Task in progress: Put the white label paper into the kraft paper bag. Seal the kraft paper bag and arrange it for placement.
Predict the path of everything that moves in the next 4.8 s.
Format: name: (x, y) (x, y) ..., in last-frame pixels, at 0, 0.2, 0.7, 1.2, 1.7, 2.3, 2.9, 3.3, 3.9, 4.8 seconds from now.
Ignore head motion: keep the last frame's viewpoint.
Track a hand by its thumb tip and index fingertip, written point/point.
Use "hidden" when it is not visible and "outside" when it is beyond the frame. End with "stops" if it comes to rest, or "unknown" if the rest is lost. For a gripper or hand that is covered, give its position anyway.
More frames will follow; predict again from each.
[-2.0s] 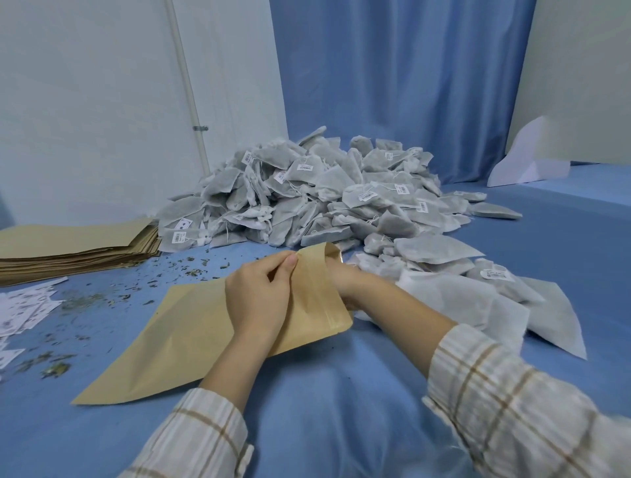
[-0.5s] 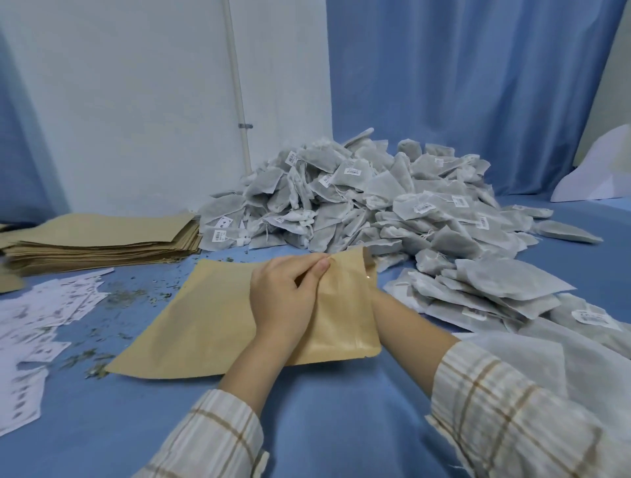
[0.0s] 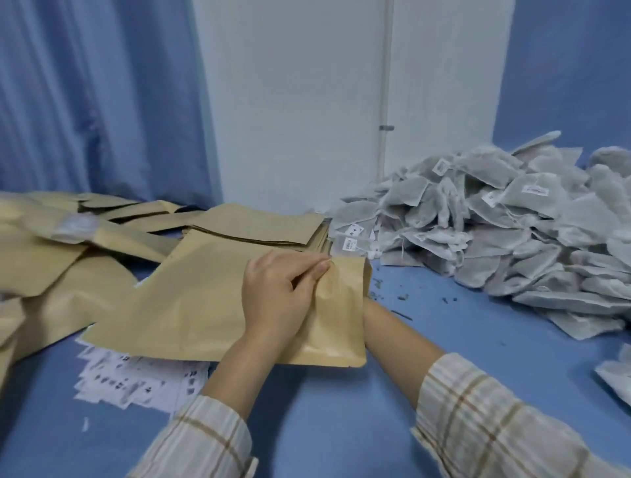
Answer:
kraft paper bag with window: (225, 306) (159, 305) (110, 309) (110, 304) (118, 304) (118, 307) (225, 271) (286, 217) (335, 205) (352, 211)
white printed label paper: hidden hidden (242, 290) (239, 290) (251, 280) (265, 268) hidden hidden hidden hidden
small white package with barcode tag: hidden hidden hidden hidden hidden hidden hidden hidden (327, 262) (349, 264)
left hand: (322, 261)/(329, 257) (245, 260)/(251, 254) (186, 264)/(189, 259) (193, 263)/(196, 259) (194, 266)/(197, 258) (195, 263)/(198, 256) (291, 284)/(269, 219) (286, 229)/(303, 176) (299, 139)/(307, 142) (310, 112)/(301, 149)

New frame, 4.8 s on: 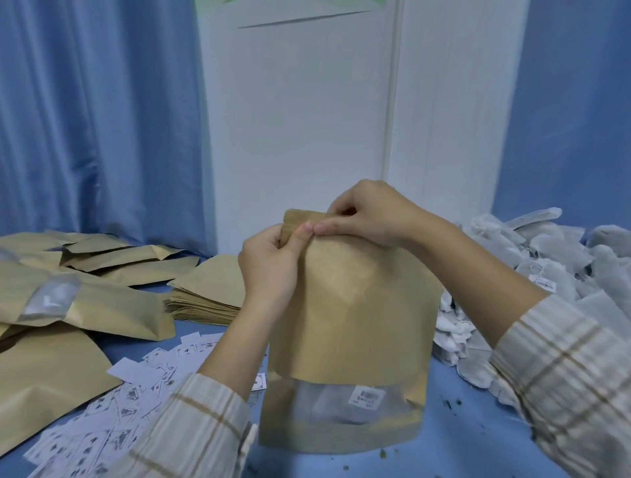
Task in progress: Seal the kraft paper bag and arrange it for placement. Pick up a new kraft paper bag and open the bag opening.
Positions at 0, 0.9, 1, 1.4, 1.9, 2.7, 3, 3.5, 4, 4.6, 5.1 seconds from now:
kraft paper bag with window: (350, 333) (354, 340) (345, 343) (334, 344) (331, 342) (364, 343) (350, 349) (317, 334) (335, 310) (114, 193) (61, 269)
kraft paper bag with window: (212, 278) (212, 278) (212, 278) (212, 278) (212, 278) (212, 278) (212, 278) (212, 278) (212, 278) (212, 278) (240, 279)
small white package with barcode tag: (345, 403) (346, 415) (335, 420) (321, 423) (325, 419) (363, 421) (351, 429) (338, 402) (331, 338) (68, 193) hidden
left hand: (308, 219)/(297, 252) (315, 236)/(317, 240) (306, 236)/(309, 237) (287, 237)/(288, 239) (284, 245)/(284, 245) (315, 241)/(318, 250) (299, 243)/(304, 249) (251, 255)/(252, 260) (307, 351)/(298, 336) (199, 296)/(226, 292) (230, 307)/(234, 325)
right hand: (307, 226)/(324, 235) (314, 245)/(326, 236) (328, 250)/(342, 239) (357, 255)/(395, 246) (378, 250)/(415, 249) (318, 208)/(368, 240) (348, 205)/(385, 239) (393, 252)/(383, 258) (381, 294)/(374, 287) (146, 212)/(164, 243) (245, 320)/(263, 295)

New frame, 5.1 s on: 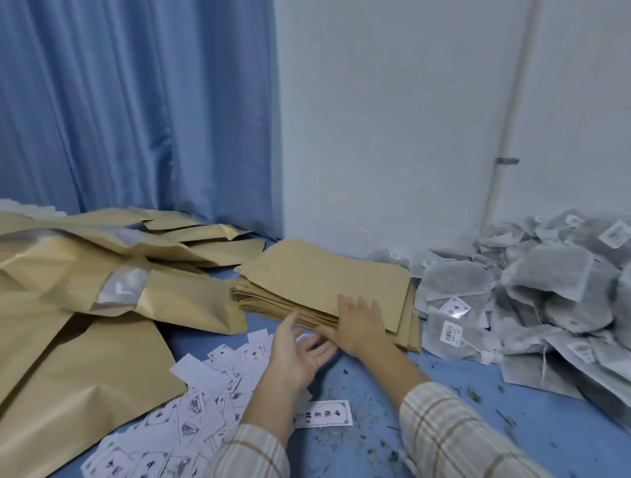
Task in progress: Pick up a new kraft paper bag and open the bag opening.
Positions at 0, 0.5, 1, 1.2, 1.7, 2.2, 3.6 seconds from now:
kraft paper bag with window: (325, 280) (341, 323) outside outside outside outside outside
left hand: (305, 309)/(307, 328) (333, 324)/(328, 310) (385, 406)/(438, 345) outside/(434, 418) (565, 455)/(527, 432) (533, 427)/outside (584, 453)/(559, 445)
right hand: (320, 323)/(340, 292) (388, 377)/(380, 351) (594, 374)/(534, 374) (536, 461)/(516, 459) outside/(535, 473) (545, 464)/(529, 461) outside

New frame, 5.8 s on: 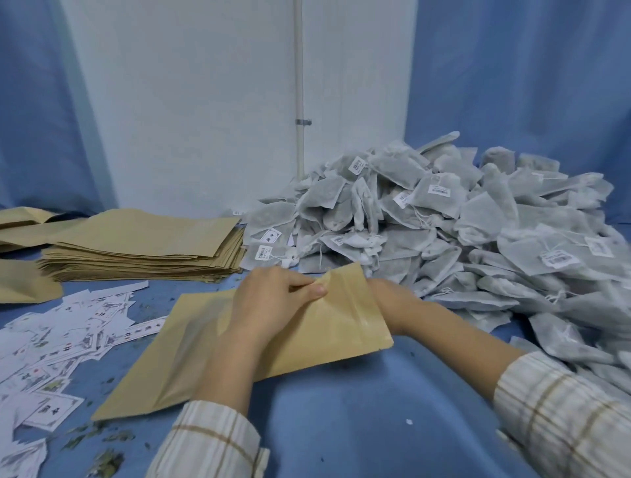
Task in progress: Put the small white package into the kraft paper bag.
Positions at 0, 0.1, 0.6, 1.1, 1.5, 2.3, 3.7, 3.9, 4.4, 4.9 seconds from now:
kraft paper bag with window: (242, 337) (251, 337) (272, 340) (263, 336) (288, 332) (255, 339) (277, 337) (272, 340) (252, 345) (299, 340)
small white package: (396, 258) (396, 258) (396, 258) (406, 261) hidden hidden hidden (238, 345) (221, 351) (255, 350)
small white package: hidden hidden hidden hidden (437, 280) (399, 267) hidden hidden hidden hidden
small white package: hidden hidden hidden hidden hidden hidden (457, 284) (457, 284) (415, 271) hidden
left hand: (325, 280)/(321, 279) (335, 284)/(330, 282) (354, 284)/(347, 276) (339, 280)/(335, 273) (362, 294)/(366, 285) (328, 278)/(325, 272) (355, 290)/(359, 278) (349, 287)/(349, 281) (328, 278)/(321, 272) (376, 296)/(377, 287)
right hand: (355, 305)/(351, 301) (380, 313)/(375, 313) (429, 297)/(416, 273) (430, 264)/(423, 267) (374, 329)/(363, 322) (410, 270)/(416, 250) (367, 308)/(361, 305) (398, 294)/(389, 299) (421, 265)/(424, 259) (378, 310)/(381, 308)

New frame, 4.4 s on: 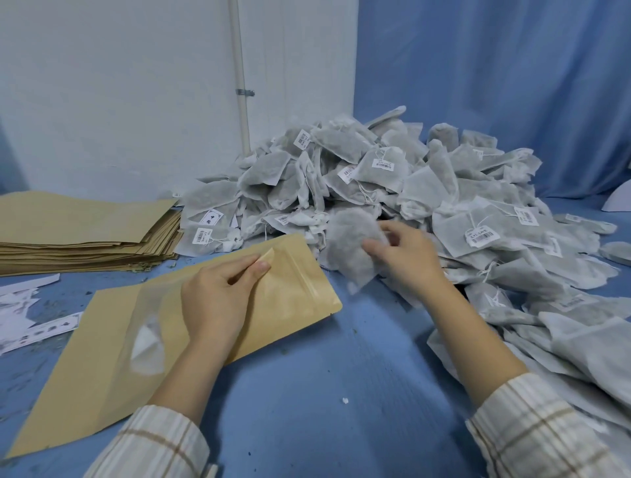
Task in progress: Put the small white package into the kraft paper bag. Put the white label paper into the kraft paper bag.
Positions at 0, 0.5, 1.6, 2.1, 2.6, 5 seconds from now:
kraft paper bag with window: (175, 337) (228, 327) (207, 317) (163, 282) outside outside
small white package: (147, 347) (185, 342) (162, 338) (83, 317) outside hidden
left hand: (263, 258)/(257, 252) (313, 274)/(314, 265) (285, 256)/(284, 239) (257, 227)/(260, 222) outside (28, 296)/(14, 233)
right hand: (362, 239)/(365, 234) (320, 289)/(321, 286) (328, 265)/(313, 256) unknown

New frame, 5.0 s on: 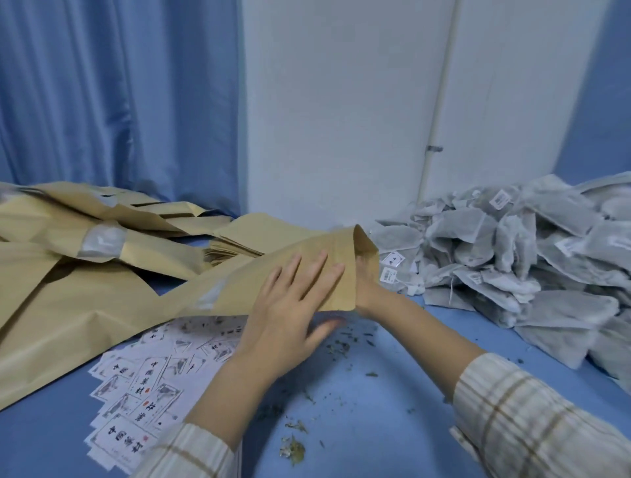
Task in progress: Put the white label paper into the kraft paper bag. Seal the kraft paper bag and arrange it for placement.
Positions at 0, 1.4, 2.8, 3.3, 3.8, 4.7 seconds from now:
kraft paper bag with window: (266, 281) (464, 285) (489, 276) (454, 286) (435, 246) (337, 246)
left hand: (339, 312)/(334, 264) (398, 162)/(404, 167) (414, 163)/(422, 193) (387, 150)/(382, 180) (422, 218)/(406, 224) (262, 228)/(300, 241)
right hand: (318, 275)/(316, 267) (522, 152)/(530, 147) (415, 118)/(428, 165) (490, 134)/(521, 180) (531, 121)/(552, 169) (402, 262)/(385, 247)

